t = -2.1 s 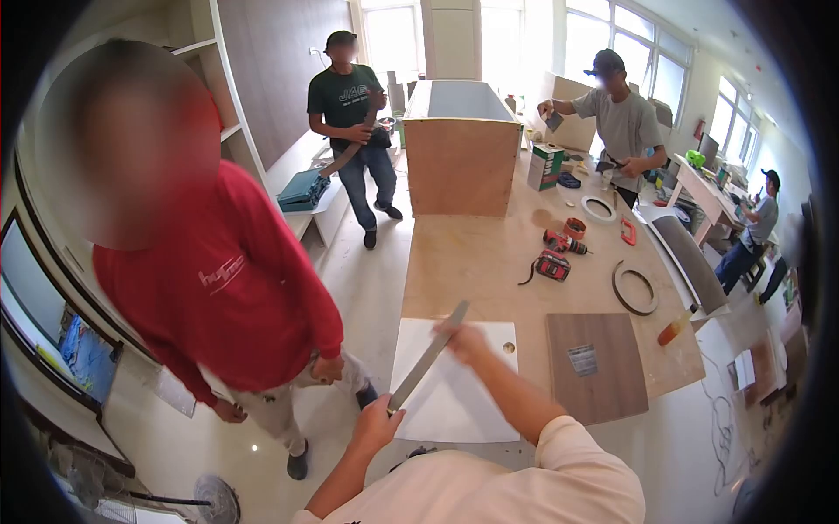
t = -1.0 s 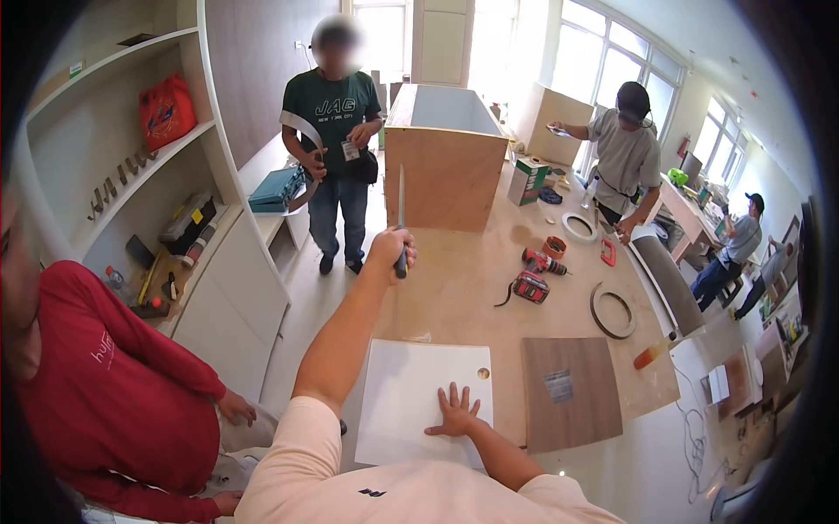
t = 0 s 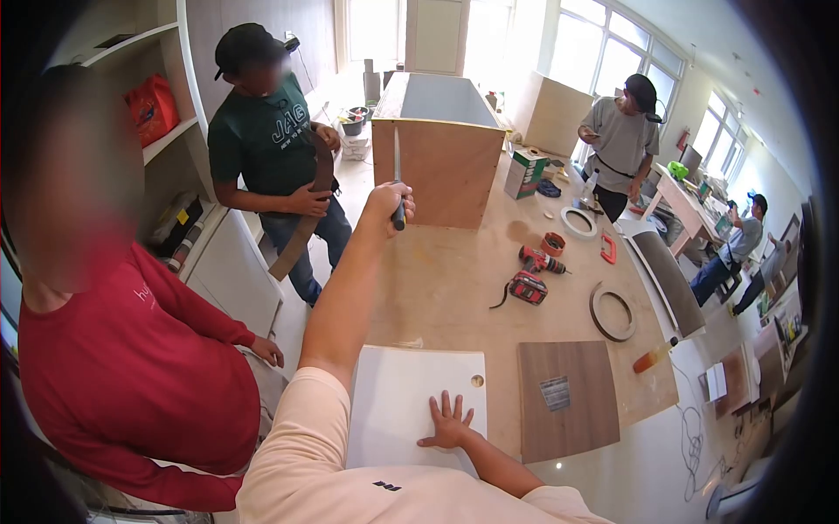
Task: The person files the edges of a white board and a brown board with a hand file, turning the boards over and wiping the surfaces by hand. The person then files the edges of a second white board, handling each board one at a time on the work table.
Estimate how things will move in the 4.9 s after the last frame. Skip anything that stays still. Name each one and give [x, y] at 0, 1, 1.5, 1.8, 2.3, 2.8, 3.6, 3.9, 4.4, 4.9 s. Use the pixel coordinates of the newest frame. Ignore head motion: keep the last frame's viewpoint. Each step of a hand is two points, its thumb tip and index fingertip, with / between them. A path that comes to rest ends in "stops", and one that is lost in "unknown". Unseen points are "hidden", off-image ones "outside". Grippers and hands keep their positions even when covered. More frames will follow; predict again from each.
flat hand file with black and yellow handle: [397, 178] [411, 113] [405, 125] [408, 116] [418, 120] [447, 114] [436, 112] [422, 114] [381, 153] [419, 116]
left hand: [409, 187]/[405, 189] [429, 115]/[429, 115] [419, 124]/[422, 122] [422, 117]/[425, 117] [435, 120]/[437, 120] [462, 108]/[459, 106] [446, 107]/[447, 107] [435, 109]/[437, 107] [398, 143]/[395, 145] [435, 113]/[436, 112]

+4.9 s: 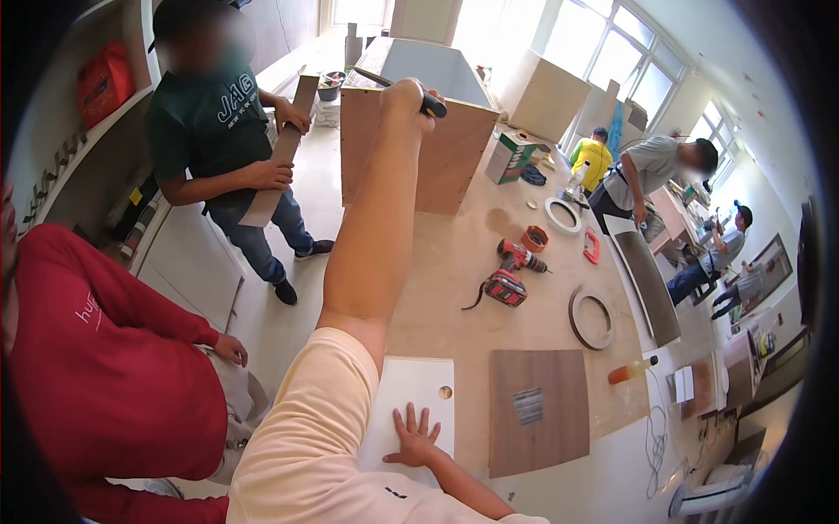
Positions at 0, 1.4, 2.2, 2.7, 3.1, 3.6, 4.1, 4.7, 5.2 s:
flat hand file with black and yellow handle: [397, 89] [425, 98] [422, 104] [458, 164] [475, 390] [392, 494] [435, 472] [384, 513] outside
left hand: [418, 86]/[419, 85] [439, 101]/[435, 112] [439, 104]/[429, 111] [456, 239]/[443, 194] [425, 469]/[425, 444] outside [421, 523]/[413, 521] outside outside

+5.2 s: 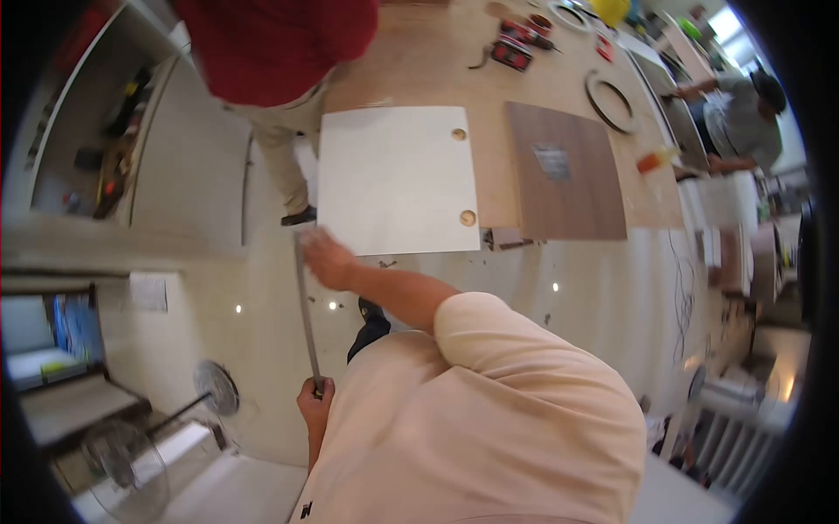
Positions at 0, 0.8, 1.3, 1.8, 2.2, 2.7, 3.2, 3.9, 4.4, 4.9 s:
flat hand file with black and yellow handle: [308, 325] [355, 252] [447, 234] [470, 168] [473, 161] [489, 163] stops
left hand: [328, 380]/[326, 384] [324, 311]/[319, 307] [440, 290]/[433, 290] [485, 194]/[474, 196] [491, 191]/[479, 191] [498, 197]/[491, 195] [439, 206]/[427, 172] [415, 82]/[393, 42] [234, 107]/[254, 91] [251, 72]/[249, 50]
right hand: [311, 275]/[296, 251] [467, 256]/[483, 256] [472, 262]/[479, 247] [476, 276]/[482, 250] [472, 277]/[481, 251] [484, 262]/[483, 252] [480, 248]/[478, 252] [486, 255]/[487, 261] [333, 187]/[354, 121] [422, 21]/outside

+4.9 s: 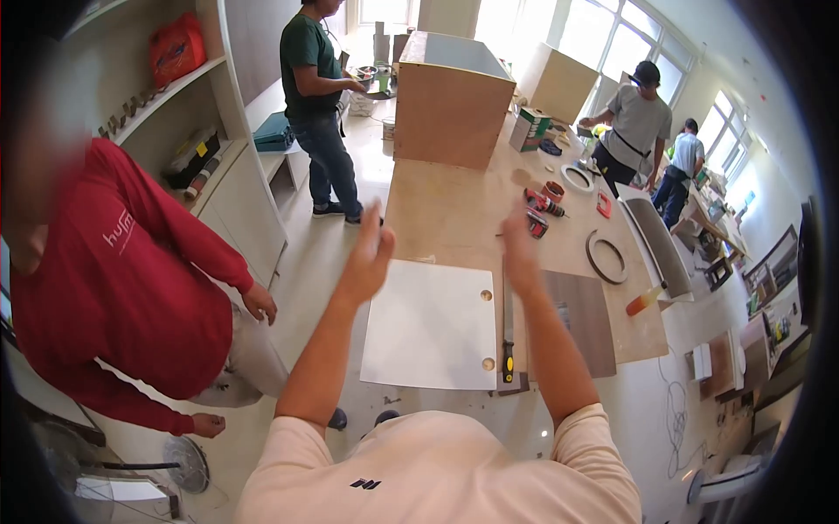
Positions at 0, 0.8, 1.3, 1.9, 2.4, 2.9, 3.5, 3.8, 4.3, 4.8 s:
left hand: [389, 230]/[373, 202] [531, 179]/[525, 150] [433, 375]/[418, 350] [382, 380]/[361, 366] [358, 374]/[357, 370] [361, 379]/[360, 374] [401, 376]/[400, 373] [416, 374]/[417, 372] [512, 365]/[504, 353] [523, 356]/[502, 342]
right hand: [499, 222]/[515, 199] [530, 304]/[513, 306] [462, 390]/[472, 359] [481, 416]/[489, 388] [462, 401]/[459, 380] [406, 385]/[399, 359] [413, 374]/[402, 357] [486, 310]/[493, 290] [497, 309]/[507, 304] [510, 313]/[509, 311]

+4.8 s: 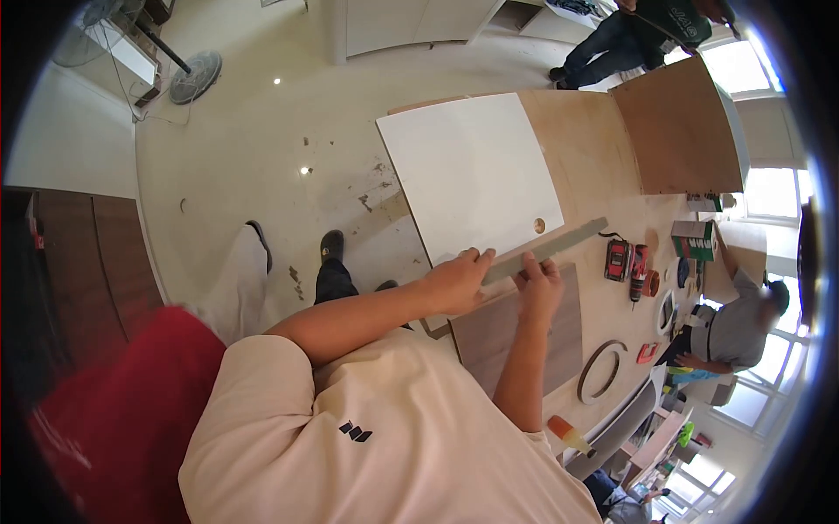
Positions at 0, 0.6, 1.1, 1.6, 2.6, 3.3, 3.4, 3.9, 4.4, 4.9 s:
flat hand file with black and yellow handle: [531, 258] [310, 173] [338, 170] [366, 180] [306, 202] [322, 178] [323, 181] [304, 208] [312, 144] [511, 221]
left hand: [482, 293]/[489, 258] [304, 202]/[296, 191] [335, 188]/[330, 179] [365, 194]/[357, 174] [307, 221]/[296, 204] [319, 197]/[311, 177] [318, 203]/[311, 183] [301, 233]/[296, 211] [297, 165]/[305, 142] [513, 233]/[521, 230]
right hand: [529, 255]/[529, 255] [392, 168]/[402, 149] [395, 169]/[405, 144] [442, 188]/[452, 166] [370, 127]/[391, 114] [384, 123]/[393, 113] [395, 151]/[407, 125] [425, 263]/[438, 238] [360, 169]/[385, 143] [427, 236]/[452, 238]

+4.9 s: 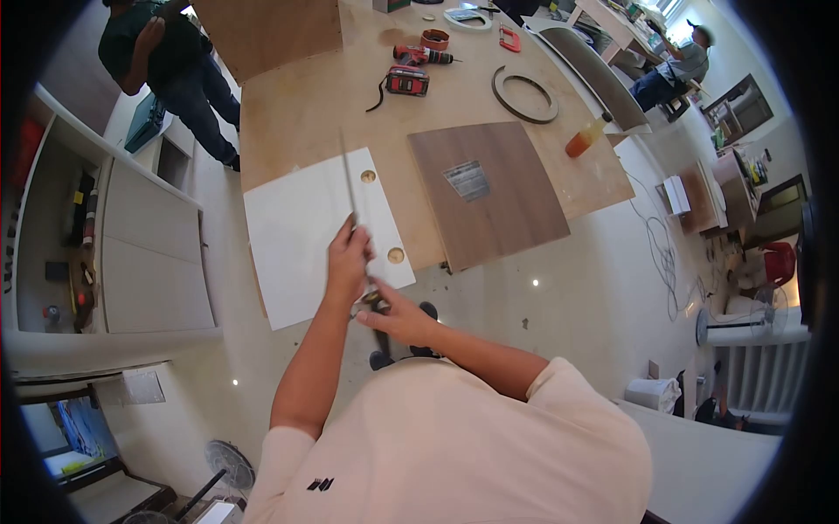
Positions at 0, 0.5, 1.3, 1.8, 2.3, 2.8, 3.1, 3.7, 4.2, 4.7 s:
flat hand file with black and yellow handle: [355, 223] [407, 187] [407, 201] stops
left hand: [363, 228]/[362, 216] [329, 283]/[311, 261] [268, 328]/[266, 321] [396, 302]/[393, 286] [465, 287]/[445, 265] [414, 291]/[395, 279] [412, 287]/[394, 280] [297, 350]/[272, 335] [286, 351]/[270, 333] [271, 341]/[270, 337]
right hand: [362, 314]/[368, 282] [422, 238]/[428, 214] [443, 263]/[458, 253] [534, 243]/[547, 238] [556, 235]/[564, 230] [562, 235]/[567, 234] [532, 275]/[534, 268] [399, 315]/[409, 280] [397, 308]/[408, 283] [401, 306]/[409, 290]

